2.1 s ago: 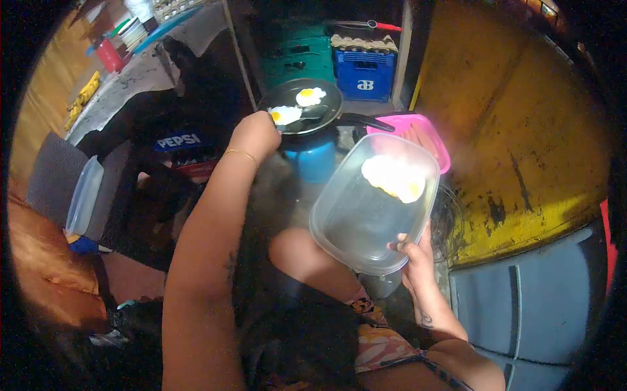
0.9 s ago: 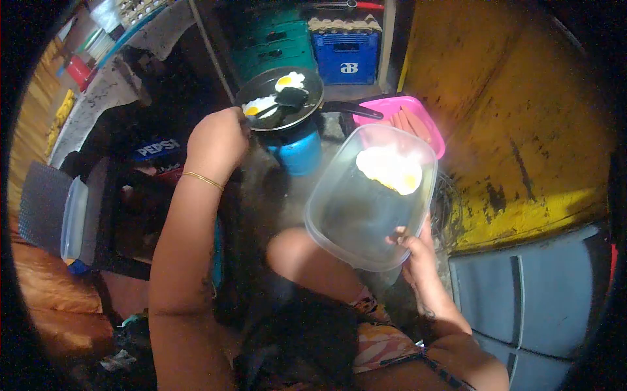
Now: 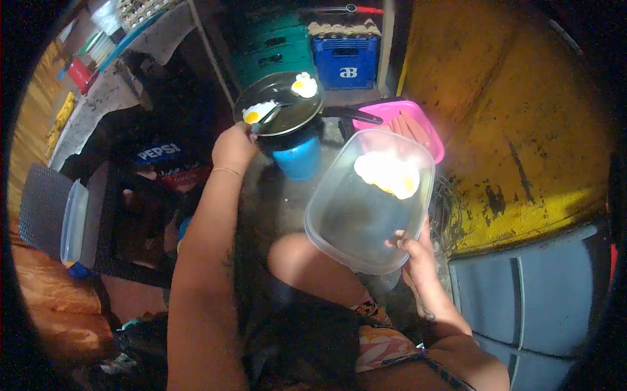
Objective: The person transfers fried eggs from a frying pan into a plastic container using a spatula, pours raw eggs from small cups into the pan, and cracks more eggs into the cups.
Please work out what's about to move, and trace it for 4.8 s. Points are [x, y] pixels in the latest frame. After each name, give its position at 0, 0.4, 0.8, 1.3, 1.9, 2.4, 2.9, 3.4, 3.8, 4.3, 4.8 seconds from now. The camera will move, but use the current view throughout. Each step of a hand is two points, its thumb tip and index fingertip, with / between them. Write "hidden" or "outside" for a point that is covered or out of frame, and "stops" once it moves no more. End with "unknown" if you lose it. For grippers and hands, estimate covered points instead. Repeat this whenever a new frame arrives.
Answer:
metal spatula with purple handle: [269, 114] [274, 120] [268, 117] [247, 124] [275, 119] [284, 114] [291, 113] [281, 118] [265, 136] [251, 162] [295, 207]
clear plastic container: [370, 201] [370, 201] [370, 203] [370, 203] [369, 202] [368, 202] [369, 203] [364, 202] [346, 204] [340, 207] [341, 214]
fried egg: [304, 86] [304, 92] [304, 92] [304, 92] [304, 92] [304, 92] [310, 92] [310, 89] [300, 100] [309, 111] [354, 186]
left hand: [252, 136]/[248, 130] [259, 140]/[254, 135] [249, 140]/[248, 138] [219, 136]/[217, 131] [260, 140]/[257, 139] [270, 143]/[268, 138] [275, 138]/[272, 134] [265, 143]/[260, 138] [245, 163]/[239, 160] [220, 207]/[217, 192] [257, 248]/[260, 230]
right hand: [403, 243]/[415, 205] [404, 244]/[414, 207] [403, 245]/[411, 211] [403, 244]/[413, 208] [402, 245]/[412, 209] [401, 244]/[411, 207] [403, 246]/[412, 208] [398, 243]/[408, 207] [382, 242]/[391, 202] [373, 246]/[383, 204] [368, 259]/[383, 215]

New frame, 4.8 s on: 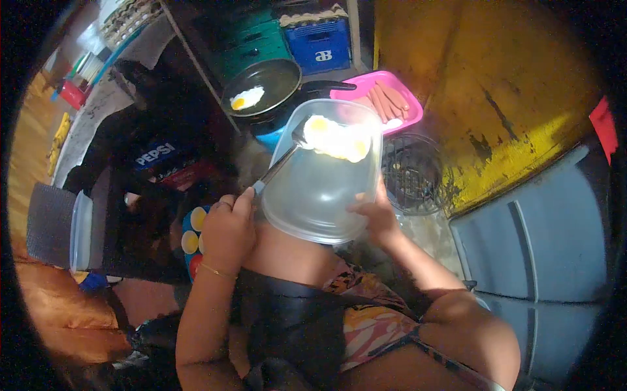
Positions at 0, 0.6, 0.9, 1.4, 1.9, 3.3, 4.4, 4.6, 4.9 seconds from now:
metal spatula with purple handle: [276, 166] [264, 164] [238, 138] [205, 94] hidden [235, 116] [262, 96] [262, 99] [256, 105]
clear plastic container: [322, 171] [324, 171] [325, 167] [329, 165] [335, 163] [336, 165] [336, 165] [336, 165] [331, 165]
fried egg: [247, 98] [247, 98] [247, 98] [247, 98] [247, 98] [281, 82] [284, 72] stops
left hand: [246, 209]/[247, 191] [240, 208]/[235, 191] [215, 178]/[210, 166] [188, 110]/[188, 111] [216, 93]/[215, 95] [218, 136]/[213, 129] [254, 120]/[252, 116] [253, 121]/[248, 116] [244, 130]/[239, 126]
right hand: [354, 210]/[364, 169] [351, 206]/[360, 173] [357, 194]/[370, 166] [361, 201]/[371, 163] [371, 199]/[378, 162] [373, 200]/[380, 164] [371, 198]/[378, 166] [371, 198]/[377, 167] [368, 197]/[373, 163]

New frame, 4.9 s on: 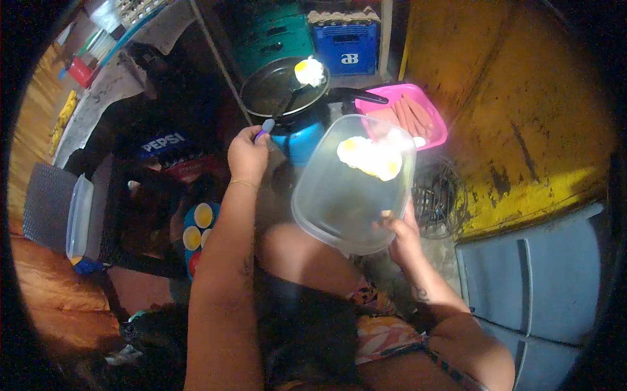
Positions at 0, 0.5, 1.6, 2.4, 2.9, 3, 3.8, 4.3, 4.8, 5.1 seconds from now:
metal spatula with purple handle: [279, 109] [270, 126] [301, 181] [272, 165] [240, 118] [237, 117] [174, 269] [162, 277] [154, 288] [155, 293]
clear plastic container: [354, 184] [341, 182] [341, 188] [347, 192] [338, 198] [336, 196] [132, 218] [95, 220] [94, 230] [94, 230]
fried egg: [356, 152] [343, 152] hidden hidden hidden hidden hidden hidden hidden hidden
fried egg: [310, 71] [299, 84] [355, 156] [347, 152] [334, 151] [333, 150] hidden hidden hidden hidden
left hand: [264, 134]/[258, 129] [250, 160]/[245, 154] [259, 216]/[262, 201] [232, 218]/[228, 203] [224, 154]/[231, 153] [226, 150]/[233, 149] [182, 283]/[177, 276] [176, 300]/[170, 294] [166, 313]/[160, 308] [166, 319]/[160, 314]
right hand: [389, 223]/[397, 187] [377, 221]/[384, 185] [373, 223]/[382, 187] [388, 238]/[399, 190] [391, 251]/[400, 191] [392, 250]/[399, 188] [138, 213]/[139, 198] [88, 229]/[90, 210] [82, 215]/[100, 199] [163, 186]/[167, 176]

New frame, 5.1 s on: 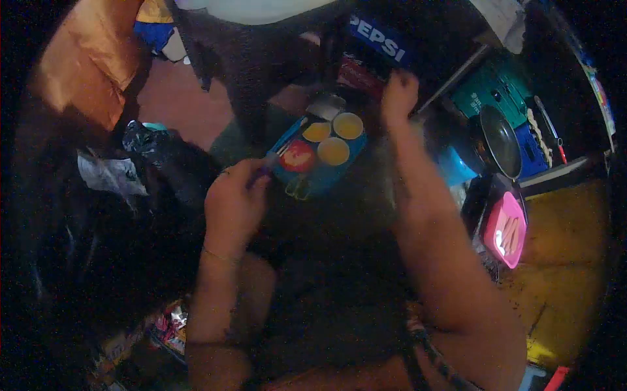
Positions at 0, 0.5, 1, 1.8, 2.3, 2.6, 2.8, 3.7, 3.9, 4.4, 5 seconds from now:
metal spatula with purple handle: [291, 140] [296, 139] [289, 144] [310, 135] [304, 147] [302, 146] [301, 147] [307, 146] [307, 142] [300, 135] [305, 133]
small white cup: [333, 152] [333, 151] [346, 148] [512, 125] [514, 150] [515, 147] [522, 144] [389, 146] [337, 163] [331, 169] [331, 169]
small white cup: [348, 125] [348, 125] [348, 125] [348, 125] [348, 125] [348, 125] [348, 125] [348, 125] [348, 125] [344, 130] [360, 131]
left hand: [262, 180]/[259, 165] [270, 170]/[267, 158] [271, 163]/[266, 152] [280, 159]/[277, 148] [270, 180]/[266, 168] [270, 180]/[267, 168] [271, 179]/[268, 167] [284, 172]/[277, 159] [280, 171]/[276, 159] [268, 174]/[261, 162] [275, 171]/[269, 156]
right hand: [392, 73]/[402, 73] [341, 155]/[341, 153] [354, 152]/[357, 149] [513, 129]/[512, 132] [514, 148]/[514, 149] [515, 143]/[516, 143] [519, 138]/[520, 137] [396, 139]/[396, 138] [352, 165]/[354, 161] [352, 139]/[355, 140] [352, 140]/[354, 139]

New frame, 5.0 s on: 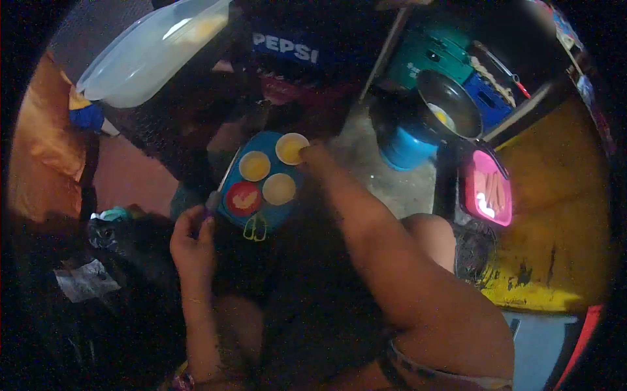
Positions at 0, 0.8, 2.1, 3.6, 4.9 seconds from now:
metal spatula with purple handle: [225, 176] [226, 178] [245, 178] [230, 183] [203, 198]
small white cup: [292, 149] [399, 90] [454, 85] [289, 149] [295, 155]
left hand: [209, 221]/[201, 209] [207, 223]/[200, 215] [227, 233]/[219, 222] [213, 242]/[204, 229] [197, 249]/[189, 241]
right hand: [293, 157]/[297, 155] [404, 95]/[398, 79] [453, 83]/[464, 82] [302, 162]/[304, 154] [270, 157]/[268, 152]

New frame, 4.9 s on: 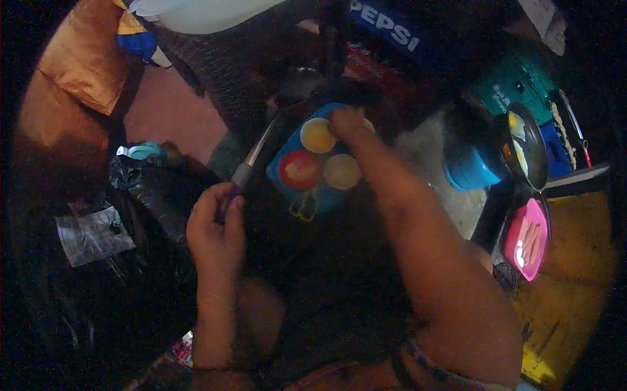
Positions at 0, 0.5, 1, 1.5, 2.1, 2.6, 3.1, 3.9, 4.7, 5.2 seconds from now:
metal spatula with purple handle: [260, 147] [270, 158] [287, 157] [305, 153] [321, 152] [326, 155] [316, 153] [258, 136] [305, 108] hidden
small white cup: [318, 135] [383, 132] [546, 137] [554, 168] [560, 168] [564, 160] [492, 142] [320, 132] [319, 141] [319, 141]
left hand: [235, 201]/[229, 189] [240, 204]/[235, 190] [252, 201]/[249, 190] [270, 194]/[263, 182] [280, 197]/[279, 187] [286, 201]/[286, 191] [276, 207]/[272, 194] [233, 196]/[228, 184] [242, 230]/[239, 210] [180, 82]/[188, 29]
right hand: [334, 126]/[334, 120] [402, 123]/[399, 117] [553, 136]/[554, 135] [557, 172]/[560, 173] [570, 161]/[568, 162] [567, 159]/[566, 155] [572, 145]/[572, 146] [338, 129]/[344, 125] [343, 144]/[341, 140] [498, 259]/[500, 250]

